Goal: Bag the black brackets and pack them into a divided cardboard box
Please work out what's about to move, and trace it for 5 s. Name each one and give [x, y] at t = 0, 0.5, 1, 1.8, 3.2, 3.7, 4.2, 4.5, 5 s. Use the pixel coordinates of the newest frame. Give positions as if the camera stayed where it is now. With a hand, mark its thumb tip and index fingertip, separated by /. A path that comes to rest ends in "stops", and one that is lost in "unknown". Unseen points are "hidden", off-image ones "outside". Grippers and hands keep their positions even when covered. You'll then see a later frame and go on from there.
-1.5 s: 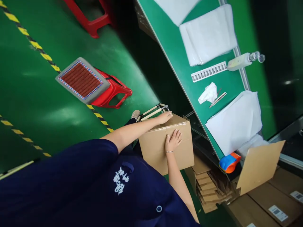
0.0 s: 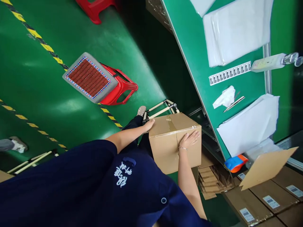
taped cardboard box: [175, 141] [184, 139] [191, 142] [193, 168] [259, 205] stops
right hand: [187, 134]/[196, 132] [186, 135]/[194, 132] [185, 135]/[193, 132] [186, 135]/[193, 131] [235, 190]/[229, 180] unknown

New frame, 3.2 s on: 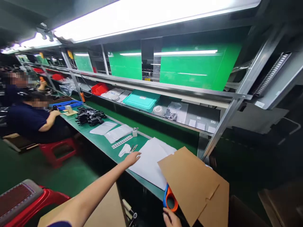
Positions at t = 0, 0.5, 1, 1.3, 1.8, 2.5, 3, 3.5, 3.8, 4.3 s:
roll of white labels: [159, 110] [159, 110] [162, 108] [162, 125] [155, 131] [160, 118] [156, 115] [157, 115] [156, 117] [156, 114]
left hand: [140, 157]/[142, 155] [159, 115]/[158, 113] [161, 108]/[160, 110] [160, 118]/[157, 121] [158, 124]/[155, 128] [163, 111]/[164, 111] [152, 115]/[153, 113] [155, 114]/[154, 115] [153, 119]/[152, 120] [154, 111]/[154, 108]

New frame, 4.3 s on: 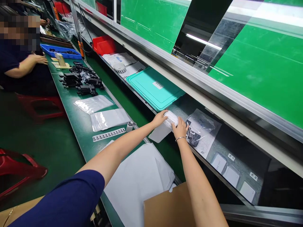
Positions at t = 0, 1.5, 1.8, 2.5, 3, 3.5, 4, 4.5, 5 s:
taped cardboard box: [19, 211] [19, 211] [19, 211] [19, 211] [19, 211] [19, 211] [19, 211] outside outside
white barcode label: hidden [174, 120] [174, 121] [176, 167] [186, 207] outside outside outside outside
left hand: [168, 117]/[168, 111] [172, 115]/[170, 115] [173, 116]/[168, 116] [167, 119]/[168, 114] [157, 199]/[159, 194] outside outside outside outside
right hand: [173, 123]/[178, 118] [180, 120]/[180, 124] [180, 118]/[179, 120] [187, 182]/[184, 179] outside/[189, 218] outside outside outside outside

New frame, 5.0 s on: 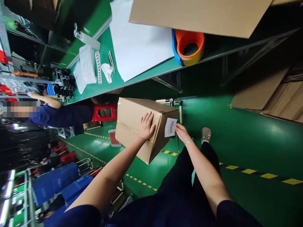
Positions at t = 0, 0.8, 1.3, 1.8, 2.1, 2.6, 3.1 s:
taped cardboard box: [146, 129] [141, 128] stops
white barcode label: [170, 127] [165, 124] [165, 123] stops
right hand: [174, 126]/[175, 127] [170, 122]/[170, 122] [170, 122]/[170, 122] [169, 121]/[169, 122] [168, 121]/[169, 122] [168, 120]/[171, 121] [180, 111]/[171, 115]

